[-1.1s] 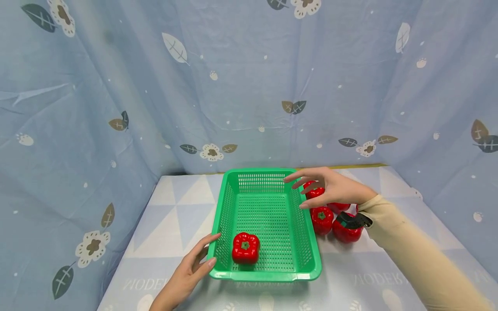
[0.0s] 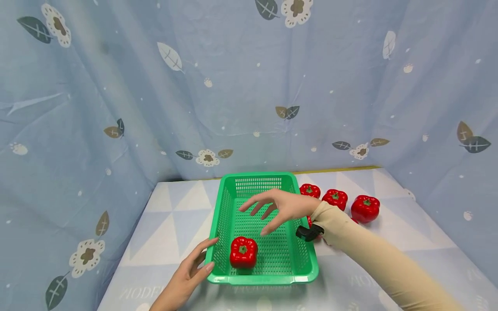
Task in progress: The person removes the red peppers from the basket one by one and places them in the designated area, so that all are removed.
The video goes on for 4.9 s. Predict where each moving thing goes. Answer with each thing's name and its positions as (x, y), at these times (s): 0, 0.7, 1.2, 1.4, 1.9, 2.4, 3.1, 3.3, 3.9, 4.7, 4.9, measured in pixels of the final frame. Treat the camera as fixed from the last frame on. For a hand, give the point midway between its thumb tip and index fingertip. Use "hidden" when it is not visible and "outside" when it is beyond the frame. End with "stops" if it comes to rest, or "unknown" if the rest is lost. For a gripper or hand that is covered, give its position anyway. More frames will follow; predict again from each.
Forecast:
red bell pepper: (244, 253) (244, 253) (244, 253) (244, 253) (244, 253) (244, 253) (244, 253) (242, 253) (243, 254) (246, 247) (248, 242)
right hand: (248, 223) (237, 241) (232, 244) (231, 246) (229, 248) (230, 253) (232, 255) (233, 255) (234, 256) (237, 251) (240, 246)

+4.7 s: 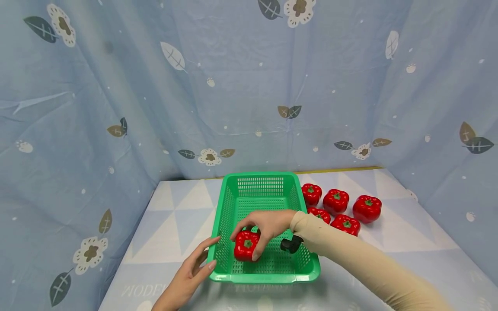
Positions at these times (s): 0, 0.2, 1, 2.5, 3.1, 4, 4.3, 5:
red bell pepper: (247, 246) (250, 241) (270, 223) (331, 207) (364, 210) (382, 226) (383, 231) (378, 238)
right hand: (239, 250) (241, 245) (261, 224) (324, 205) (360, 204) (377, 219) (378, 225) (372, 232)

